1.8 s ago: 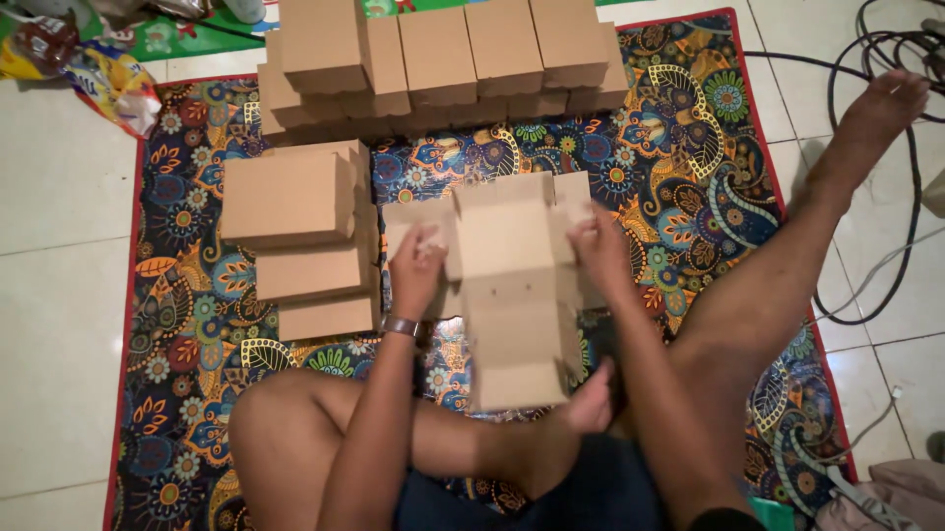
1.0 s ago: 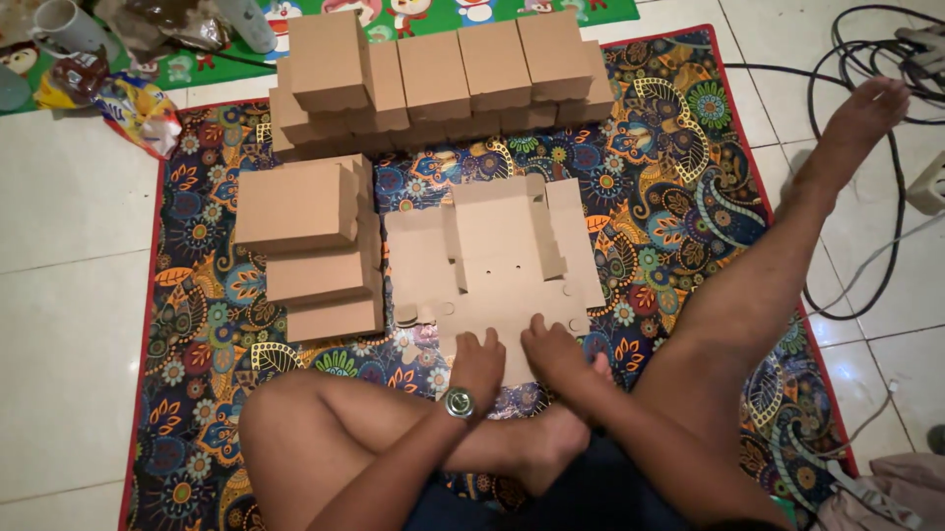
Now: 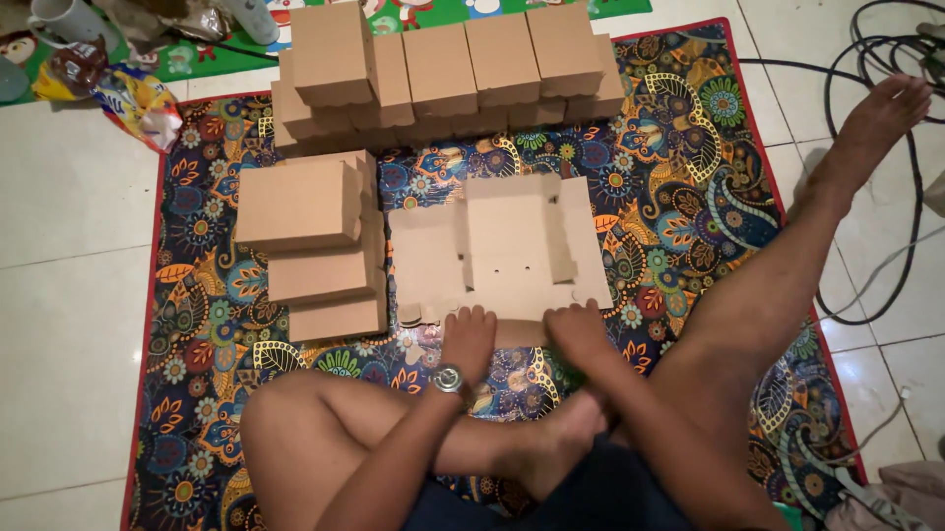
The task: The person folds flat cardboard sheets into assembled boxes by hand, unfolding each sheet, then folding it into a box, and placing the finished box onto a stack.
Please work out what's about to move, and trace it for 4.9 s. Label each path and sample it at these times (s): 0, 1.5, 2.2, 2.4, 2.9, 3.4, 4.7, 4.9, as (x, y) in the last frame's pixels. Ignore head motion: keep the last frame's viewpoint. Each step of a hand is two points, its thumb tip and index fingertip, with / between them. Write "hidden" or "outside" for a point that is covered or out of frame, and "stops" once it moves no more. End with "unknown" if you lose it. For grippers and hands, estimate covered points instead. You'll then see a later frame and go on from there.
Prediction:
left hand: (489, 331)/(488, 323) (483, 356)/(479, 323) (479, 351)/(483, 332) (479, 352)/(483, 333) (491, 362)/(484, 304) (478, 326)/(467, 298) (507, 311)/(496, 266) (495, 291)/(486, 284)
right hand: (546, 334)/(555, 329) (554, 305)/(549, 332) (530, 331)/(523, 320) (533, 338)/(518, 312) (529, 337)/(515, 316) (546, 320)/(525, 296) (533, 301)/(531, 280) (551, 351)/(545, 336)

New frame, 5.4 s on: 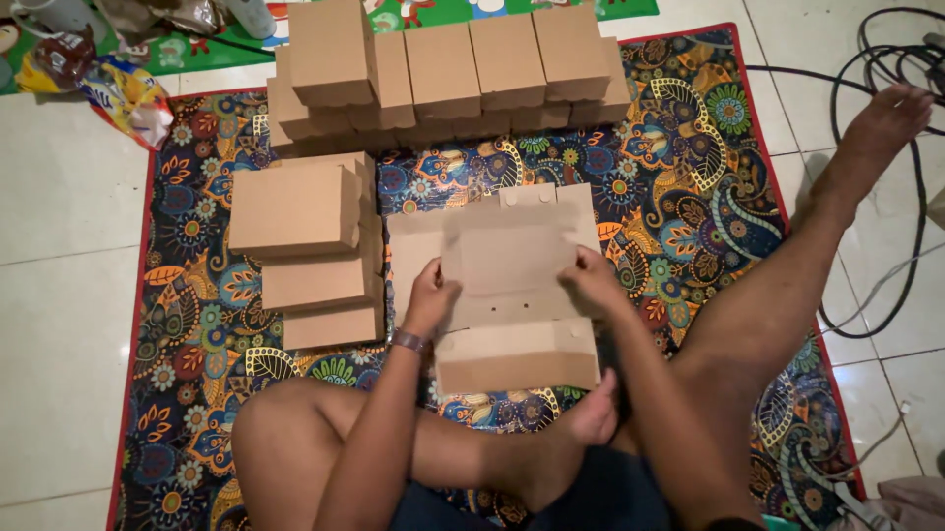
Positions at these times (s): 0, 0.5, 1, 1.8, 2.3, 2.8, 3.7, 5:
brown cardboard box blank with scalloped lid: (512, 299) (508, 315) (505, 322) (499, 339) (524, 361) (514, 291) (506, 307) (529, 285)
left hand: (455, 289)/(451, 258) (451, 273)/(459, 265) (461, 292)/(467, 284) (475, 352)/(483, 315) (487, 333)/(491, 327) (470, 266)/(445, 234) (450, 352)/(446, 349) (485, 356)/(489, 361)
right hand: (556, 285)/(555, 268) (564, 271)/(551, 264) (549, 279)/(549, 276) (487, 331)/(491, 302) (610, 283)/(610, 298) (579, 322)/(592, 298) (475, 427)/(473, 388) (498, 363)/(500, 353)

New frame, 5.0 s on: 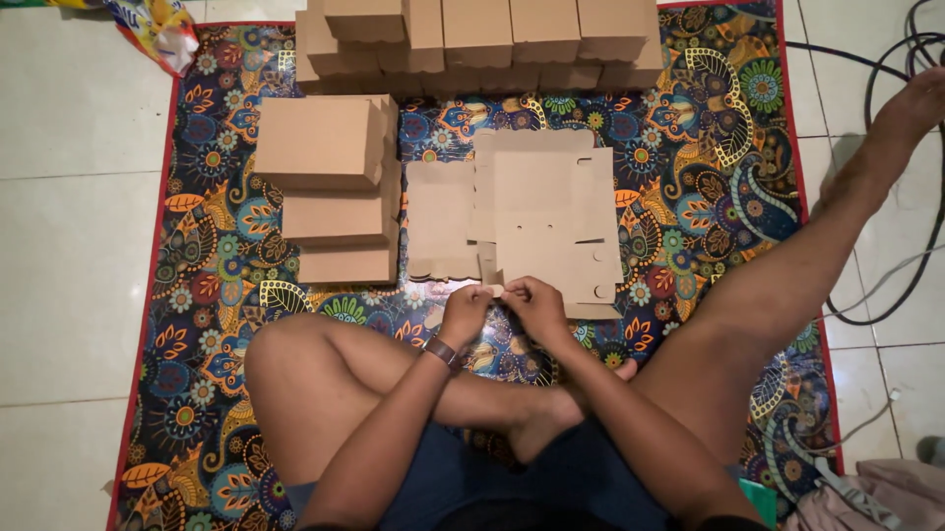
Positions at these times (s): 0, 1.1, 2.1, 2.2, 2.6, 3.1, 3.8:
brown cardboard box blank with scalloped lid: (540, 229) (540, 228) (491, 209) (492, 210) (494, 211) (496, 212) (501, 223)
left hand: (491, 294)/(494, 301) (511, 305)/(500, 303) (504, 282)/(504, 282) (508, 283)/(505, 281) (506, 295)/(515, 280) (509, 305)/(524, 283) (468, 255)/(417, 236)
right hand: (503, 300)/(505, 291) (507, 306)/(503, 296) (542, 281)/(546, 293) (533, 290)/(531, 298) (520, 293)/(521, 300) (521, 295)/(521, 291) (554, 292)/(563, 287)

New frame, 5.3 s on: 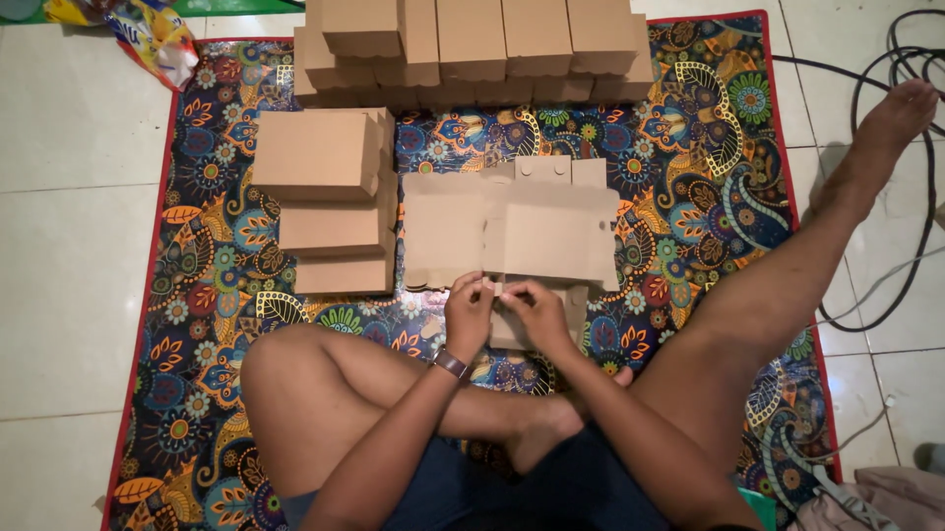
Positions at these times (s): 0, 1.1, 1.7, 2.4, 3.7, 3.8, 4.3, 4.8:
brown cardboard box blank with scalloped lid: (534, 265) (498, 248) (471, 261) (474, 269) (472, 273) (472, 273) (487, 279) (499, 289)
left hand: (491, 285)/(493, 292) (462, 265)/(464, 265) (520, 286)/(493, 277) (489, 272)/(472, 241) (515, 302)/(513, 288) (511, 301)/(510, 284) (521, 322)/(528, 311) (451, 249)/(437, 240)
right hand: (505, 299)/(507, 296) (540, 279)/(582, 251) (500, 320)/(531, 278) (505, 337)/(524, 292) (519, 305)/(514, 301) (534, 299)/(522, 300) (520, 301)/(534, 296) (525, 303)/(542, 282)

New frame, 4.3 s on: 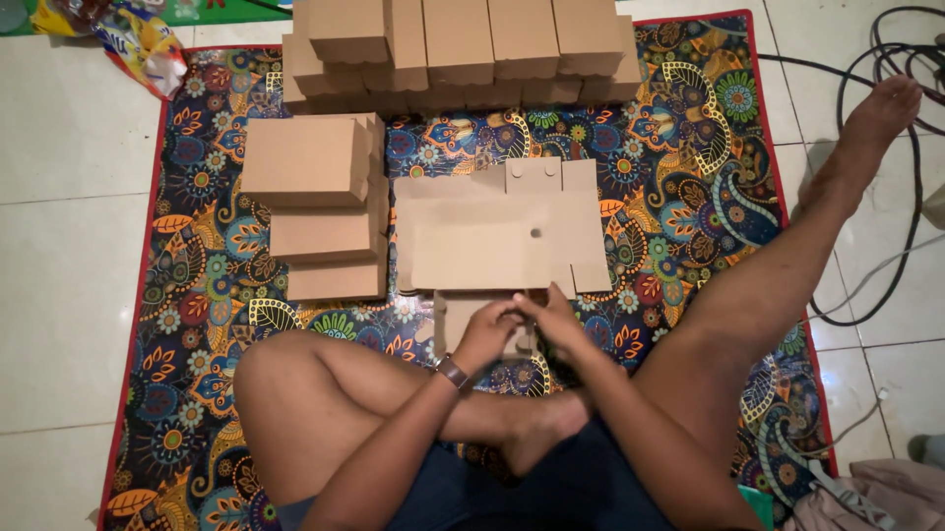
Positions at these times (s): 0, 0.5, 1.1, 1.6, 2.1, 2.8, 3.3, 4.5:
brown cardboard box blank with scalloped lid: (480, 280) (492, 290) (529, 308) (531, 298) (531, 295) (534, 293) (513, 299) (464, 283)
left hand: (515, 323)/(521, 312) (444, 251)/(429, 242) (513, 298)/(524, 277) (505, 288)/(511, 286) (508, 293)/(510, 291) (520, 298)/(505, 275) (461, 279)/(459, 252) (510, 299)/(515, 294)
right hand: (513, 301)/(528, 296) (519, 304)/(535, 283) (549, 299)/(542, 308) (513, 302)/(518, 302) (521, 301)/(521, 301) (522, 305)/(522, 291) (555, 284)/(590, 264) (518, 303)/(517, 291)

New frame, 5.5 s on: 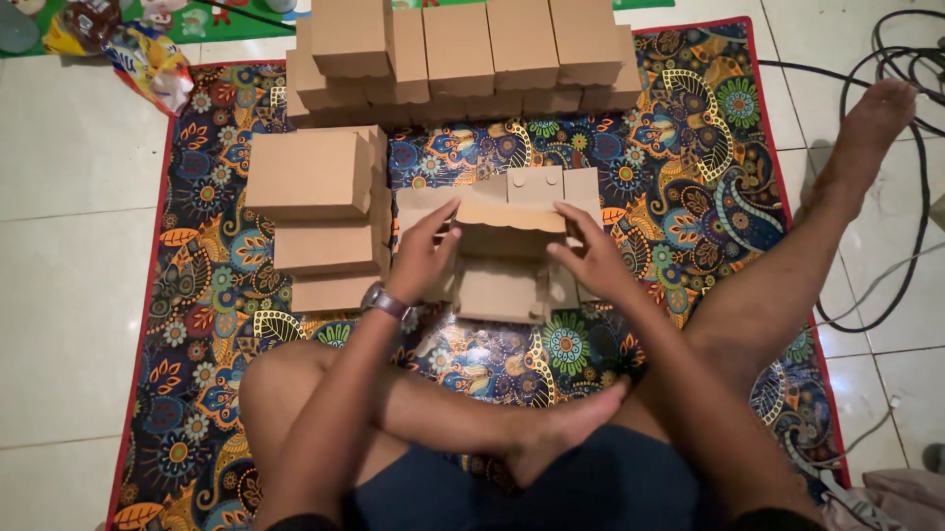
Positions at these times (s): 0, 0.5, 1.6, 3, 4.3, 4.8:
left hand: (456, 230)/(457, 190) (457, 279)/(473, 265) (469, 304)/(472, 273) stops
right hand: (551, 245)/(553, 201) (558, 295)/(532, 281) (537, 302)/(543, 265) (539, 291)/(561, 272) (557, 281)/(555, 265) (554, 286)/(550, 270)

